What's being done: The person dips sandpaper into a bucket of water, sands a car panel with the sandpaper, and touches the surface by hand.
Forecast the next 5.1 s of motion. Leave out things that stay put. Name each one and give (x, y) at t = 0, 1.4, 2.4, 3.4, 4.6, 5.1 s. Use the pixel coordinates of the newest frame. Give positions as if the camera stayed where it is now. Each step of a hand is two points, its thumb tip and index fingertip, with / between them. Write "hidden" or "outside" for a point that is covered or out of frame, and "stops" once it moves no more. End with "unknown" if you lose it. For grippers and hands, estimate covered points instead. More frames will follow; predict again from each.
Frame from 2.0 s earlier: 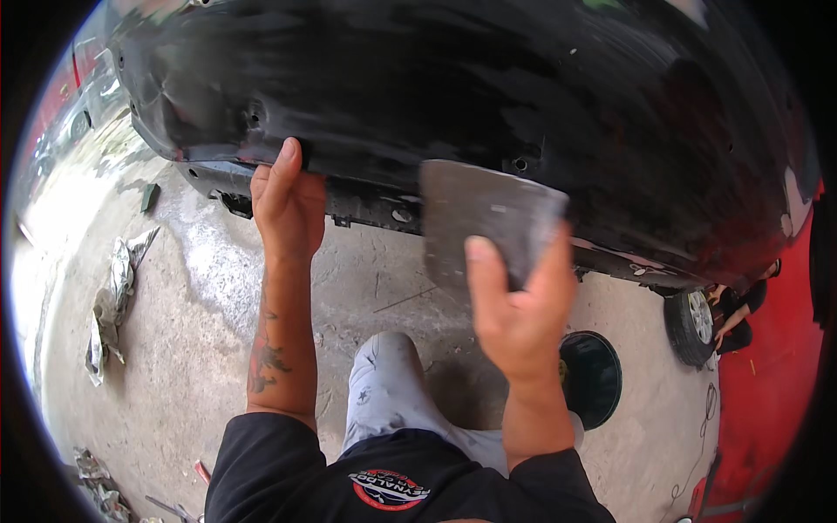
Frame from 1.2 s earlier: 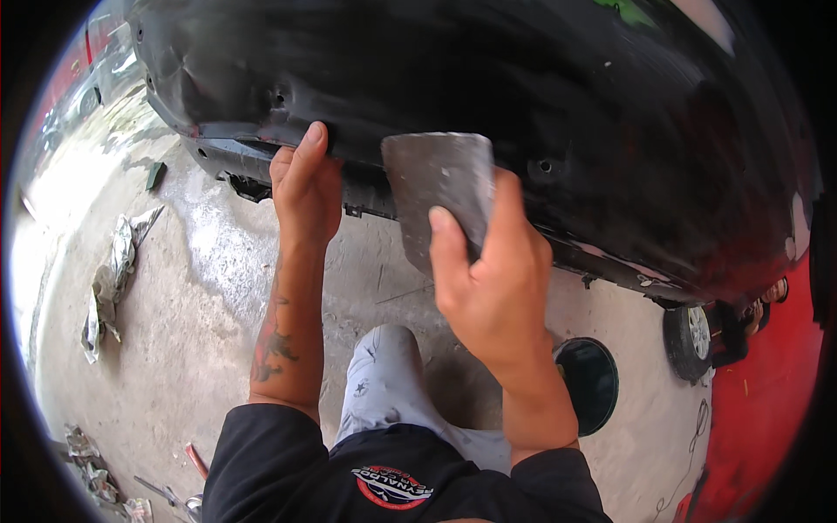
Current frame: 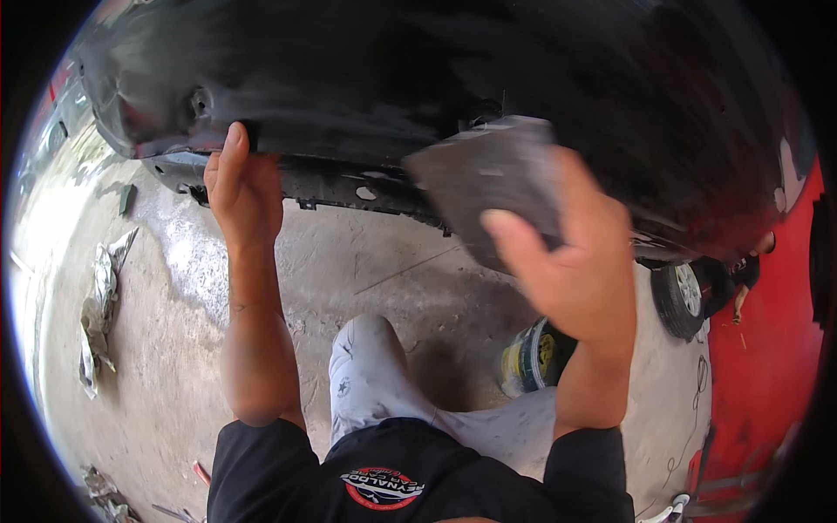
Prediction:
gray square sandpaper sheet: (487, 187) (610, 181) (493, 379) (498, 370) (524, 357) (650, 289)
left hand: (231, 120)/(262, 94) (218, 110)/(258, 83) (347, 119)/(368, 150) (342, 125)/(371, 154) (325, 120)/(370, 119) (375, 133)/(412, 147)
right hand: (515, 212)/(530, 165) (592, 214)/(621, 173) (496, 381)/(496, 359) (504, 366)/(507, 351) (530, 353)/(535, 343) (662, 286)/(672, 273)

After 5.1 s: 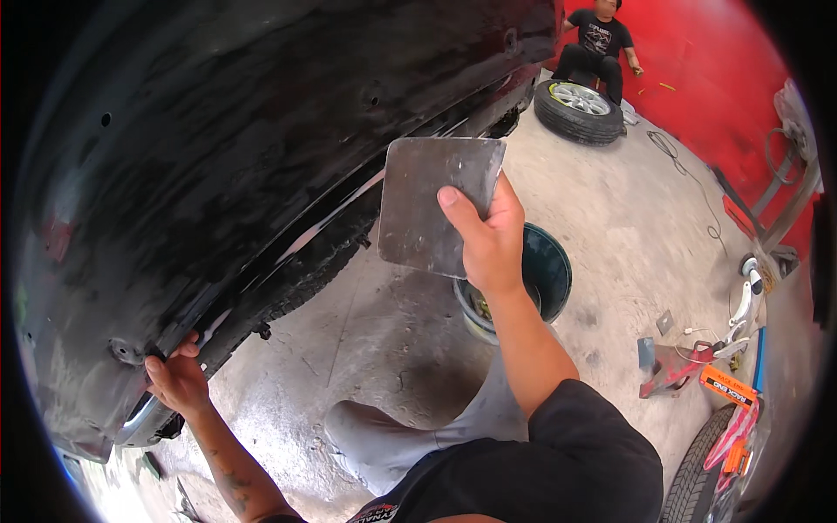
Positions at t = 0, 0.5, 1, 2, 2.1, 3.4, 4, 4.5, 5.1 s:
gray square sandpaper sheet: (437, 205) (418, 211) (414, 209) (411, 200) (415, 198) (376, 242) (393, 228) (371, 248) (337, 273)
right hand: (444, 190)/(449, 159) (426, 196)/(432, 162) (425, 190)/(431, 161) (410, 196)/(414, 165) (413, 190)/(418, 160) (385, 223)/(393, 189) (394, 213)/(405, 175) (369, 231)/(381, 200) (327, 274)/(345, 245)

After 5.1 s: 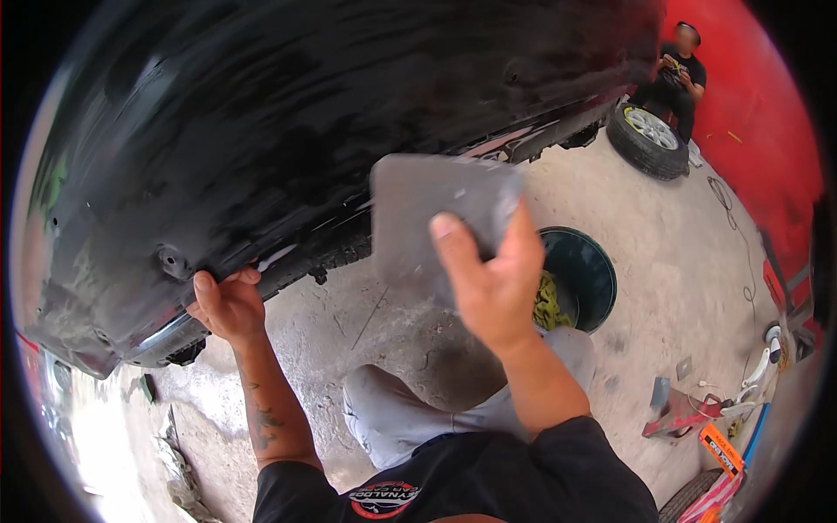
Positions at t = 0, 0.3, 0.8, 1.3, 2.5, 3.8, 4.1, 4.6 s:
gray square sandpaper sheet: (439, 226) (382, 254) (550, 174) (552, 170) (539, 163) (507, 186) (505, 187) (532, 282)
left hand: (193, 279)/(218, 251) (195, 276)/(224, 251) (187, 280)/(208, 245) (176, 277)/(209, 248) (173, 273)/(204, 248) (175, 275)/(209, 253) (182, 272)/(204, 247) (185, 274)/(216, 257)
right hand: (431, 224)/(452, 201) (392, 266)/(404, 236) (563, 160)/(568, 140) (559, 155)/(567, 133) (557, 146)/(565, 127) (516, 191)/(520, 161) (511, 185)/(541, 118) (540, 297)/(535, 280)

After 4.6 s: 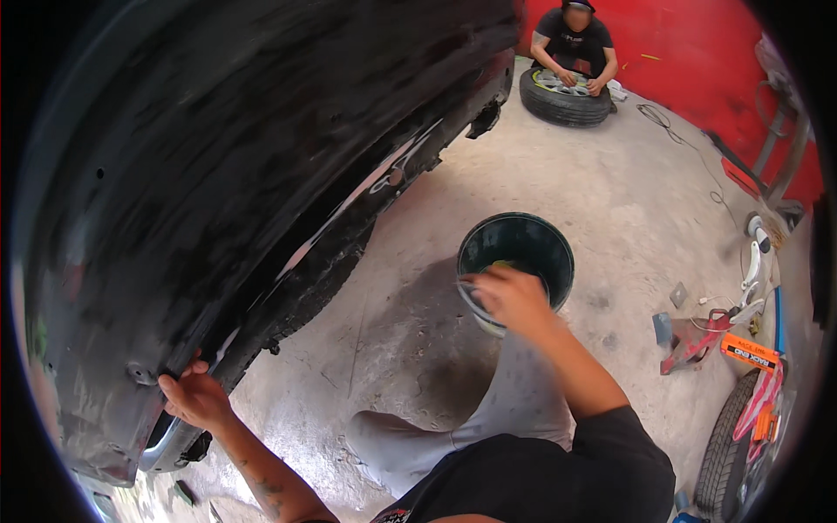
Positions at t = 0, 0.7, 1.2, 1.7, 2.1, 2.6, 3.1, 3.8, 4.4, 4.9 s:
gray square sandpaper sheet: (471, 284) (595, 296) (470, 137) (451, 141) (463, 133) (447, 146) (432, 153) (457, 129) (414, 155) (405, 174)
left hand: (160, 378)/(180, 357) (146, 384)/(159, 362) (140, 385)/(162, 377) (139, 385)/(165, 382) (140, 386)/(165, 380) (143, 388)/(156, 367) (140, 388)/(158, 371) (139, 392)/(165, 386) (140, 392)/(168, 388) (147, 394)/(163, 377)
right hand: (484, 295)/(473, 280) (601, 289)/(606, 278) (478, 122)/(485, 96) (461, 121)/(471, 98) (463, 122)/(471, 100) (442, 140)/(449, 109) (435, 141)/(443, 114) (455, 117)/(462, 91) (421, 147)/(434, 113) (401, 171)/(412, 129)

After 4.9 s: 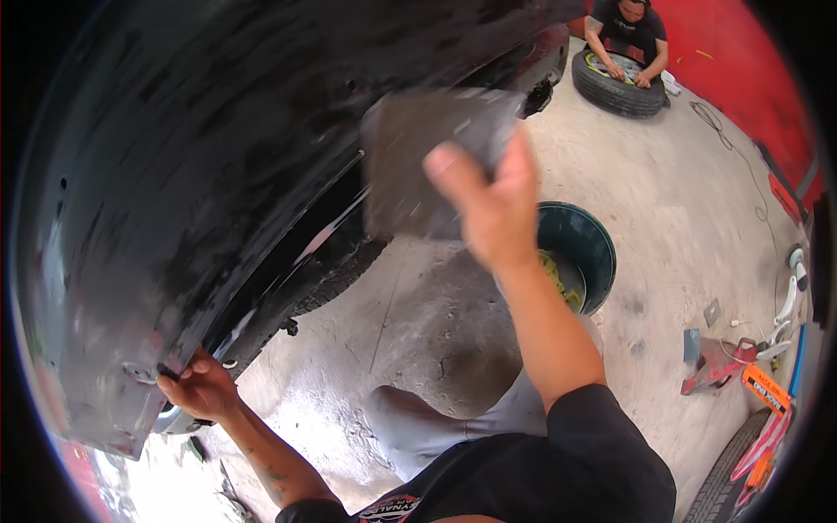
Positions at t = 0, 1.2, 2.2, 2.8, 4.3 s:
gray square sandpaper sheet: (435, 163) (304, 318) (313, 276) (251, 333) (159, 443)
left hand: (156, 377)/(173, 361) (173, 377)/(193, 353) (114, 485)/(111, 477) (102, 465)/(102, 454) (105, 458)/(102, 448)
right hand: (431, 161)/(447, 109) (309, 339)/(307, 282) (300, 284)/(309, 180) (246, 349)/(203, 258) (152, 436)/(126, 421)

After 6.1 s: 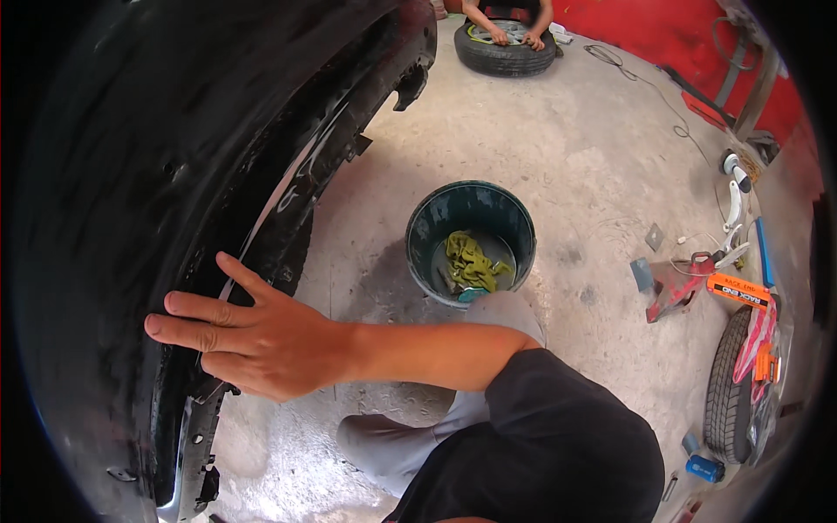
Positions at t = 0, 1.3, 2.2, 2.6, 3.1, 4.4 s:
gray square sandpaper sheet: (209, 395) (201, 384) (199, 364) (209, 361) hidden (186, 483)
left hand: outside/(180, 518) (137, 479)/(134, 449) (148, 518)/(132, 506) (146, 509)/(128, 492) (139, 508)/(147, 504) (175, 519)/(163, 501)
right hand: (223, 362)/(225, 361) (227, 378)/(217, 366) (238, 365)/(238, 360) (232, 355)/(239, 352) (210, 369)/(208, 360) (203, 483)/(205, 481)

